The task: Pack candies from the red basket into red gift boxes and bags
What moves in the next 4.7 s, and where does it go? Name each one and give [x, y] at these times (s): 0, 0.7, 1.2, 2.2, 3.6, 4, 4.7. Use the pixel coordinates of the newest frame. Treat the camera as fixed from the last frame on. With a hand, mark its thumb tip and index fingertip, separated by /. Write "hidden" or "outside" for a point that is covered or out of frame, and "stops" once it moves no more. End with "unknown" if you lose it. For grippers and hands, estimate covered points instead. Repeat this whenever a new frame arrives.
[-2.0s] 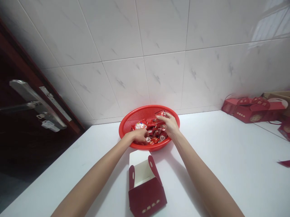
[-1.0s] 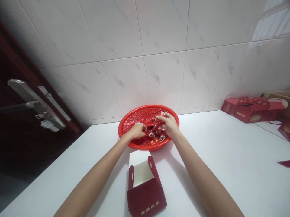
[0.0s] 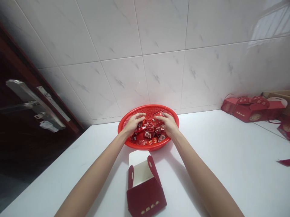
left hand: [146, 117]/[146, 115] [146, 126]/[148, 127] [150, 130]/[153, 124] [143, 146]/[148, 142] [142, 124]/[145, 121] [138, 132]/[139, 131] [145, 124]/[144, 124]

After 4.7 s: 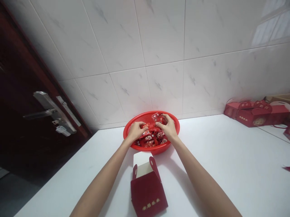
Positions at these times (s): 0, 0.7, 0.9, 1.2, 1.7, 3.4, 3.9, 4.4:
small red gift box with gold lettering: [148, 186] [149, 191] [144, 193] [140, 196] [145, 180] [153, 181] [153, 179] [151, 175]
bunch of red candy packets: [159, 119] [148, 118] [142, 126] [126, 158] [150, 170] [147, 149] [152, 158] [150, 171]
left hand: [148, 128]/[147, 128] [146, 174]/[148, 169] [138, 179]/[143, 177] [129, 174]/[133, 176] [141, 174]/[139, 176] [145, 202]/[147, 172] [145, 202]/[148, 171] [142, 171]/[144, 174]
right hand: [155, 122]/[159, 116] [146, 123]/[147, 115] [141, 135]/[141, 127] [130, 170]/[130, 160] [151, 181]/[142, 172] [145, 157]/[149, 152] [153, 160]/[153, 160] [154, 171]/[158, 164]

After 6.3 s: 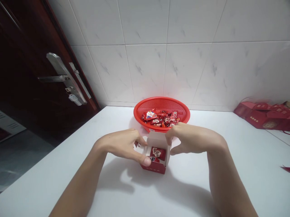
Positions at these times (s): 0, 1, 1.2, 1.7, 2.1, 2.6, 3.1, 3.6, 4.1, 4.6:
small red gift box with gold lettering: [155, 158] [151, 158] [152, 160] [152, 162] [153, 160] [153, 162] [157, 163] [167, 167] [167, 164] [163, 158]
left hand: [150, 161]/[141, 157] [143, 156]/[138, 153] [141, 157]/[140, 151] [148, 157]/[147, 154] [151, 156]/[153, 144] [154, 154]/[150, 151] [156, 154]/[152, 153] [165, 156]/[161, 156] [166, 170]/[159, 158] [160, 160]/[155, 152]
right hand: [173, 154]/[170, 149] [165, 158]/[166, 154] [164, 159]/[162, 155] [165, 157]/[159, 156] [162, 156]/[159, 146] [157, 159]/[159, 146] [163, 157]/[160, 141] [168, 154]/[166, 141] [171, 150]/[167, 141] [167, 159]/[164, 140]

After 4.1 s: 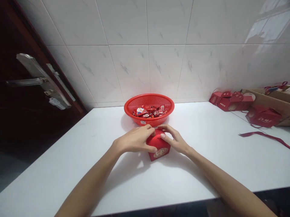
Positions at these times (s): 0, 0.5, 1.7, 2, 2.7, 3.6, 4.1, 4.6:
small red gift box with gold lettering: [158, 146] [155, 142] [157, 141] stops
left hand: [158, 149]/[151, 143] [152, 143]/[148, 139] [158, 134]/[151, 136] [154, 135]/[152, 135] [152, 138]/[148, 140] [157, 140]/[150, 139] [155, 143]/[154, 134] [154, 143]/[153, 138]
right hand: [160, 135]/[157, 129] [158, 142]/[154, 128] [157, 141]/[154, 130] [157, 142]/[155, 129] [157, 143]/[155, 129] stops

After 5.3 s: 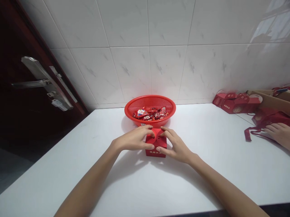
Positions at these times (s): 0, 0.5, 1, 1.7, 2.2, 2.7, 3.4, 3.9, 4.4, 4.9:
small red gift box with gold lettering: [156, 143] [156, 144] [156, 144] [166, 144] [168, 143] [180, 145] [170, 143] [161, 144] stops
left hand: [155, 147]/[153, 144] [155, 148]/[154, 140] [152, 149]/[154, 141] [160, 135]/[160, 132] [160, 129]/[166, 131] [163, 133]/[169, 130] [160, 129]/[163, 123] [160, 147]/[160, 133] [160, 149]/[159, 137] [163, 149]/[161, 139]
right hand: [157, 149]/[158, 138] [158, 149]/[158, 133] [157, 151]/[156, 135] [165, 136]/[163, 130] [168, 130]/[164, 133] [181, 125]/[171, 134] [172, 131]/[167, 128] [160, 148]/[160, 129] [161, 146]/[159, 131] [161, 147]/[160, 133]

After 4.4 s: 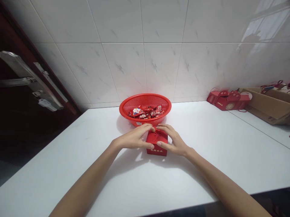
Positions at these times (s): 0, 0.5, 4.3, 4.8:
right hand: [157, 144]/[155, 129] [157, 145]/[156, 132] outside outside

